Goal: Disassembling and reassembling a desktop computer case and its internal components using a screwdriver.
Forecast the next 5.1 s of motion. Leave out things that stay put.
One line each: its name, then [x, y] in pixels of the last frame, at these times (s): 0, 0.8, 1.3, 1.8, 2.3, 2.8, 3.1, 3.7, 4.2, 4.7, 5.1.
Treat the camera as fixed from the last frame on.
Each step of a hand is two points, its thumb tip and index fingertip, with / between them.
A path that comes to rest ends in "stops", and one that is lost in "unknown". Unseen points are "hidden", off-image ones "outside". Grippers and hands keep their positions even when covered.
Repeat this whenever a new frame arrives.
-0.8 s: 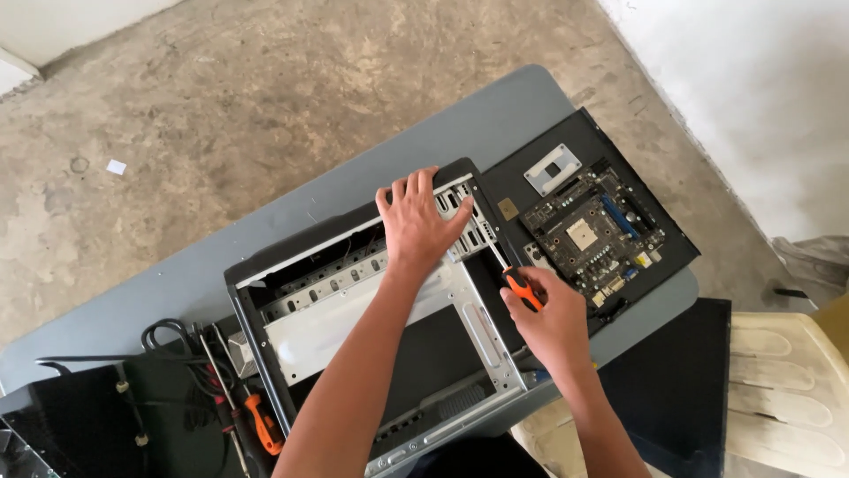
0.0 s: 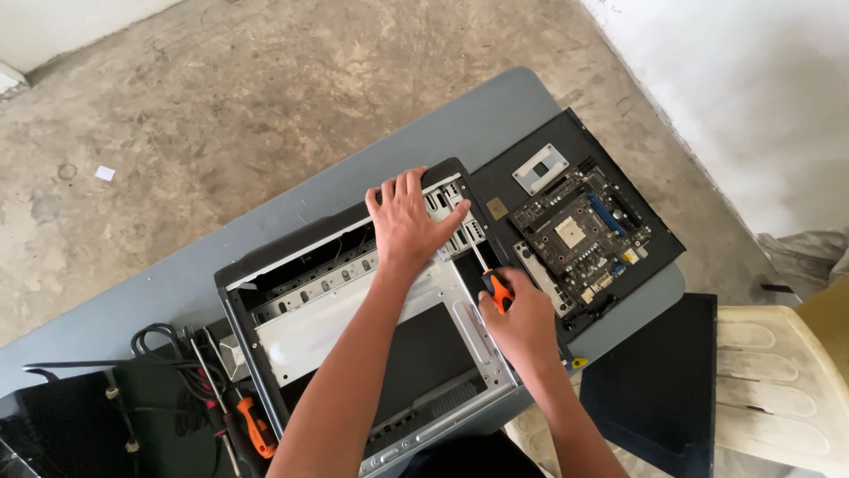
right hand: [481, 296]/[495, 282] [480, 289]/[508, 278] [503, 279]/[506, 287] [501, 278]/[497, 283] [482, 285]/[512, 278] [493, 278]/[500, 284] [481, 285]/[507, 282] [509, 278]/[498, 285] [497, 279]/[498, 284] [491, 287]/[503, 282] [494, 280]/[481, 293]

